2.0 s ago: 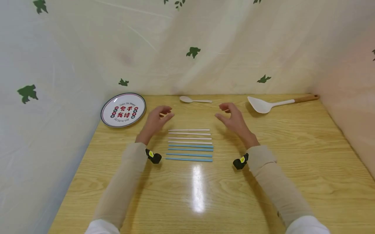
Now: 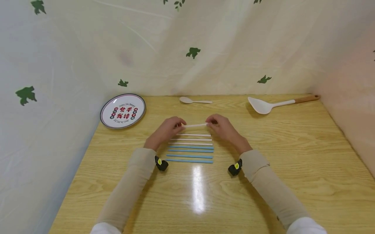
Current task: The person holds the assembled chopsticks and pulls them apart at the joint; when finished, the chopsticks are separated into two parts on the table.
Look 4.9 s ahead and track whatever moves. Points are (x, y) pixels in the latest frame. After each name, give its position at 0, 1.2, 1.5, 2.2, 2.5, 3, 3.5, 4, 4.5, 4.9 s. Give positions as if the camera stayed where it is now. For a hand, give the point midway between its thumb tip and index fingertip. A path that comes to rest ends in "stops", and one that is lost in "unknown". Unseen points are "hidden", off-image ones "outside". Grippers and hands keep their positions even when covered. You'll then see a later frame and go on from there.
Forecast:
left hand: (186, 126) (190, 125) (190, 124) (191, 122) (191, 123) (190, 124) (191, 124) (191, 124) (193, 126) (194, 125)
right hand: (207, 123) (198, 125) (199, 124) (201, 123) (202, 123) (202, 124) (204, 124) (205, 124) (199, 126) (200, 126)

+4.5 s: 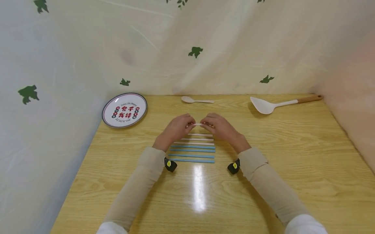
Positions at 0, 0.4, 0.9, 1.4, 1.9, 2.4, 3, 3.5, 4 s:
white two-piece chopstick: (197, 124) (198, 124) (199, 125) (200, 125) (200, 126) (236, 122) (247, 120) (241, 121) (242, 122)
left hand: (195, 126) (196, 125) (196, 125) (195, 126) (199, 127) (168, 118) (211, 119) (225, 120) (229, 121)
right hand: (201, 125) (202, 125) (206, 126) (207, 126) (203, 128) (238, 124) (249, 121) (244, 122) (244, 122)

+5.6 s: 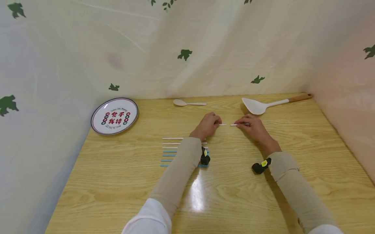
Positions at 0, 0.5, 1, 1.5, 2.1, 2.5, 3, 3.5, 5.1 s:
white two-piece chopstick: (233, 125) (233, 125) (225, 127) stops
white two-piece chopstick: (175, 138) (175, 138) (175, 138) (175, 138) (175, 138) (175, 146) (176, 143) (180, 140) hidden
left hand: (221, 124) (220, 123) (210, 121) (183, 125) (167, 134) (172, 138) (173, 137) (181, 136) unknown
right hand: (237, 124) (237, 124) (235, 127) (217, 131) (203, 135) (200, 139) (200, 137) (197, 134) unknown

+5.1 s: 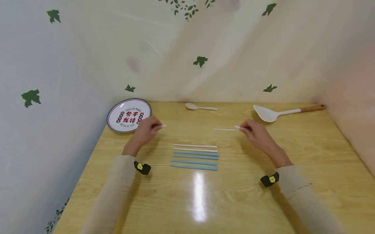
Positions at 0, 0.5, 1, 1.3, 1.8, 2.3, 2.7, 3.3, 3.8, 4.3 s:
white two-piece chopstick: hidden (244, 133) (252, 136) (249, 137) stops

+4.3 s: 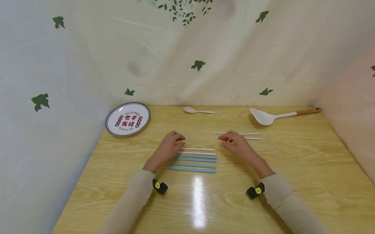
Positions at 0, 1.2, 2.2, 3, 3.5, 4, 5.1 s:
white two-piece chopstick: (195, 149) (197, 146) (200, 146) (202, 146) (203, 144) (203, 144) (244, 137)
left hand: (186, 142) (187, 145) (197, 146) stops
right hand: (220, 142) (211, 146) (203, 147) (206, 146) (209, 145) (211, 145) (246, 140)

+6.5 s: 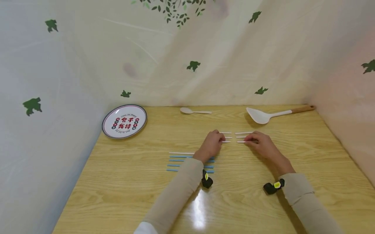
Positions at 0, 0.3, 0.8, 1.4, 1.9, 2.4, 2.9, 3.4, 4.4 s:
white two-piece chopstick: (185, 153) (185, 153) (185, 153) (185, 153) (185, 153) (185, 153) (195, 155) (195, 141) (195, 140)
left hand: (224, 141) (224, 141) (225, 141) (223, 139) (192, 140) (176, 151) (177, 152) (181, 146) (196, 149)
right hand: (246, 142) (246, 142) (246, 141) (245, 140) (230, 140) (213, 150) (211, 154) (213, 148) (201, 150)

